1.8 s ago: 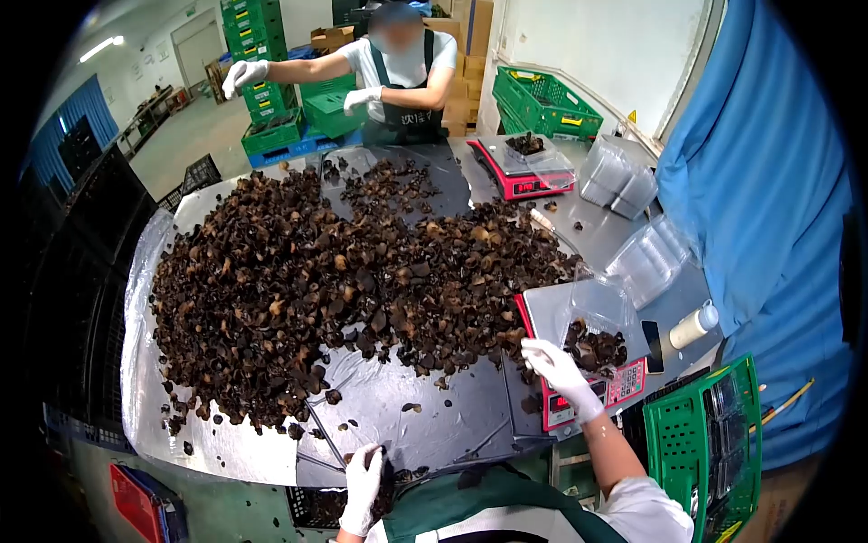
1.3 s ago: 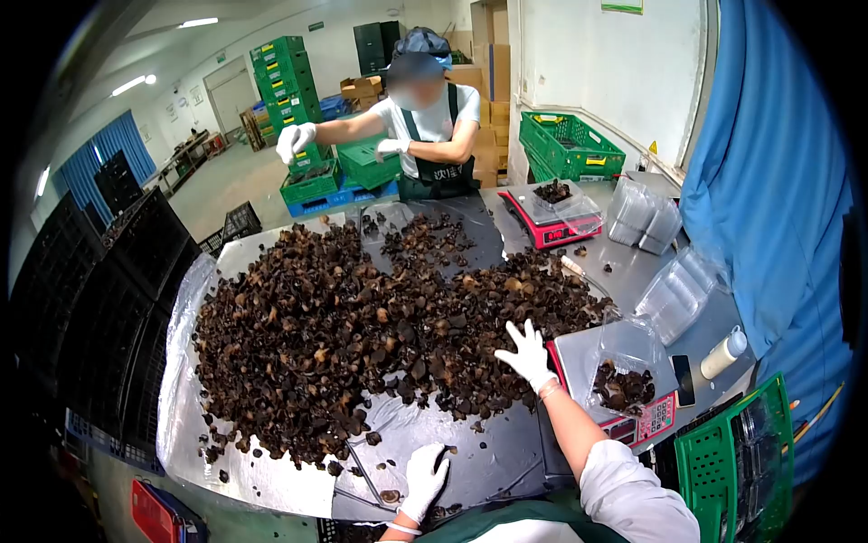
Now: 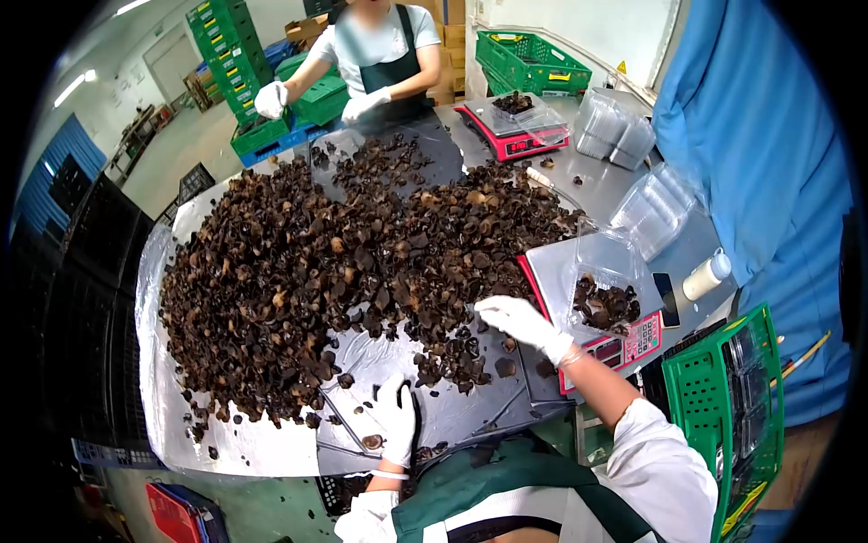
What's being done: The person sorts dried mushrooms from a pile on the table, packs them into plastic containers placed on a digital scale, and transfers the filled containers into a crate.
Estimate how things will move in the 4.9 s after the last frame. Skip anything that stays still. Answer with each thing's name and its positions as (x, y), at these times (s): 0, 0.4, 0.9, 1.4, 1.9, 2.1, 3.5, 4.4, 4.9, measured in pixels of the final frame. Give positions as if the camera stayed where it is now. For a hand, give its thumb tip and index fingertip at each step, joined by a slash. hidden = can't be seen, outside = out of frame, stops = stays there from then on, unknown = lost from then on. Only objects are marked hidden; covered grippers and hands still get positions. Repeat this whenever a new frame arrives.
handful of dried mushrooms: hidden hidden hidden (477, 374) (486, 382) (464, 393) (405, 402) (418, 397) (422, 407)
left hand: (407, 390)/(401, 379) (451, 409)/(439, 399) (458, 388)/(451, 382) (422, 403)/(422, 388) (452, 405)/(455, 393) (453, 397)/(452, 379) (391, 390)/(399, 389) (412, 391)/(418, 386) (417, 400)/(423, 391)
right hand: (483, 318)/(476, 306) (486, 403)/(475, 384) (498, 389)/(491, 370) (483, 374)/(471, 366) (488, 373)/(476, 367) (474, 390)/(457, 387) (456, 345)/(451, 338) (484, 374)/(478, 368) (479, 389)/(480, 383)

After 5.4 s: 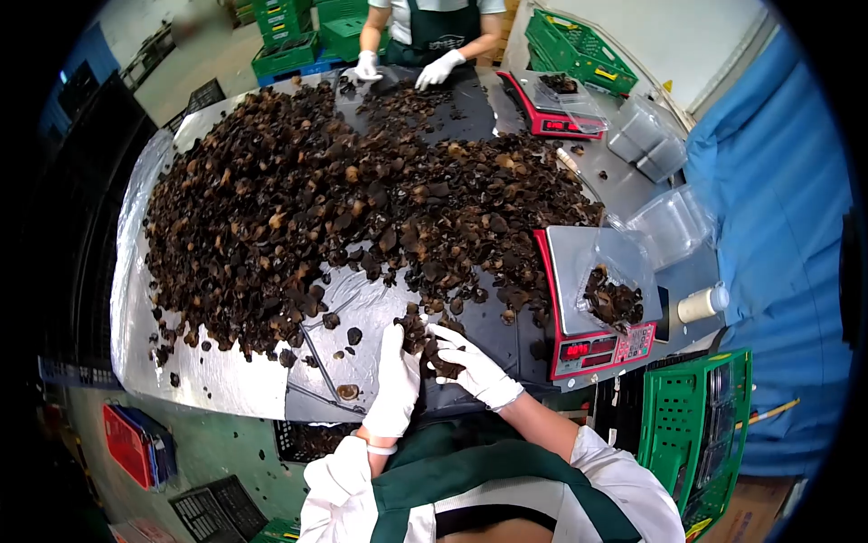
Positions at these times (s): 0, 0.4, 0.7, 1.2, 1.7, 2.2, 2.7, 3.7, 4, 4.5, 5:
handful of dried mushrooms: (427, 345) (494, 338) (602, 308) (614, 296) hidden hidden hidden hidden hidden hidden hidden
handful of dried mushrooms: hidden hidden hidden hidden (451, 355) (442, 333) (486, 333) (618, 292) hidden hidden hidden
left hand: (396, 326)/(414, 318) (491, 327)/(496, 306) (546, 281)/(551, 271) (296, 407)/(297, 399) (433, 413)/(424, 387) (357, 428)/(348, 425) (410, 328)/(400, 320) (438, 360)/(440, 345) (392, 371)/(389, 364) (346, 433)/(333, 434) (422, 365)/(418, 344)
right hand: (442, 353)/(429, 330) (482, 331)/(479, 314) (594, 311)/(598, 297) (611, 314)/(611, 298) (451, 366)/(442, 348) (439, 341)/(440, 326) (486, 321)/(478, 318) (620, 287)/(629, 276) (488, 322)/(488, 301) (445, 349)/(437, 331) (457, 371)/(457, 337)

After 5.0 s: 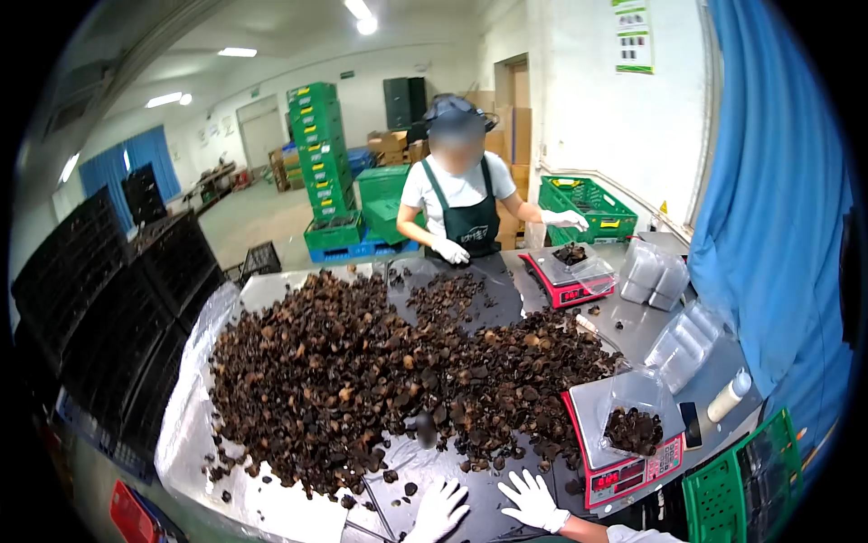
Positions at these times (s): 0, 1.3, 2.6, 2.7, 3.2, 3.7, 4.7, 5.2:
left hand: (469, 507)/(466, 491) (470, 508)/(466, 488) (469, 503)/(466, 486) (455, 477)/(456, 483) (461, 471)/(461, 472) (460, 484)/(459, 485) (458, 498)/(455, 501) (461, 495)/(457, 499)

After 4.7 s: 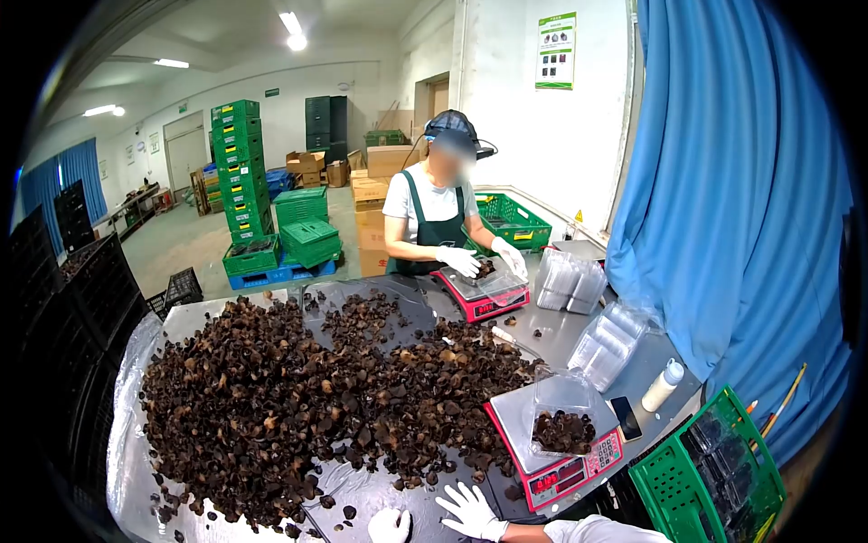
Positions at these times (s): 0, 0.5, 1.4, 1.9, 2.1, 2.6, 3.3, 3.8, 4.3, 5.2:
left hand: (398, 517)/(396, 519) (400, 514)/(398, 517) (396, 507)/(394, 511) (398, 508)/(395, 513) (399, 508)/(396, 513) (403, 513)/(400, 521) (404, 513)/(398, 521) (406, 515)/(397, 523) (408, 513)/(397, 523) (251, 487)/(246, 479)

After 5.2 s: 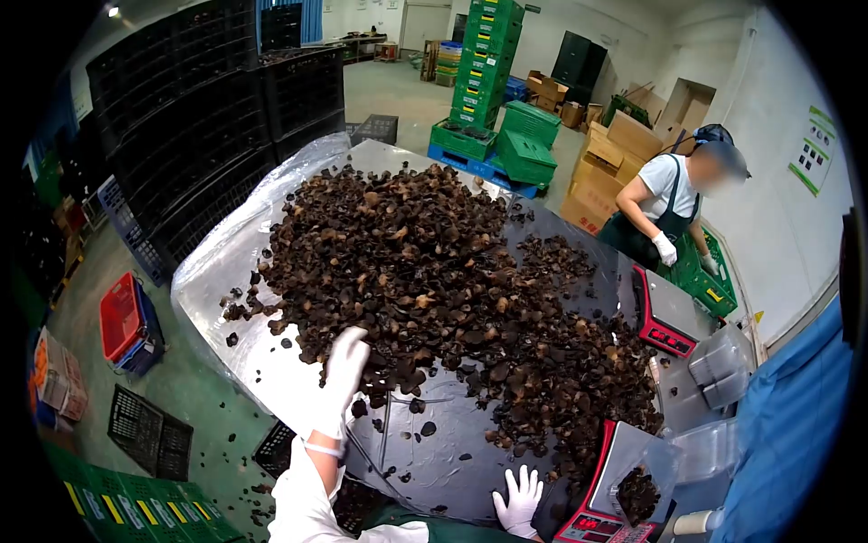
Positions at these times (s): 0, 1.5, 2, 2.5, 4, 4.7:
handful of dried mushrooms: hidden hidden hidden hidden (542, 480) (536, 503)
left hand: (367, 356)/(365, 342) (401, 330)/(391, 318) (506, 397)/(505, 370) (483, 494)/(497, 478) (461, 458)/(469, 457) (486, 488)/(490, 491)
right hand: (491, 496)/(508, 473) (426, 348)/(419, 301) (517, 408)/(528, 371) (512, 496)/(526, 468) (555, 472)/(540, 472) (543, 495)/(538, 488)

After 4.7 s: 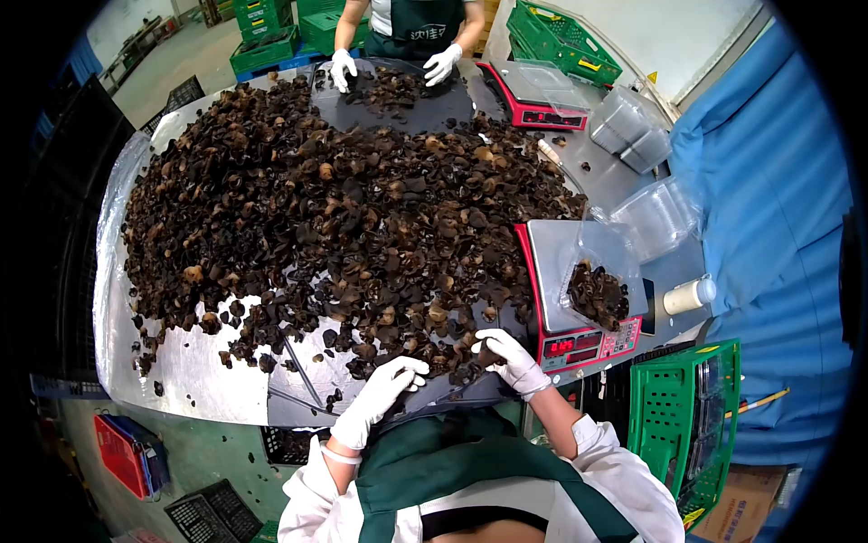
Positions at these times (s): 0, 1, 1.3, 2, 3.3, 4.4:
handful of dried mushrooms: (487, 354) (472, 330) (453, 348) (616, 298) hidden hidden
left hand: (415, 370)/(424, 369) (391, 345)/(403, 342) (402, 346)/(412, 346) (416, 375)/(416, 361) (508, 379)/(505, 379) (470, 355)/(470, 344)
right hand: (489, 343)/(479, 337) (474, 318)/(463, 316) (458, 341)/(443, 330) (604, 302)/(613, 283) (615, 310)/(619, 296) (574, 313)/(578, 299)

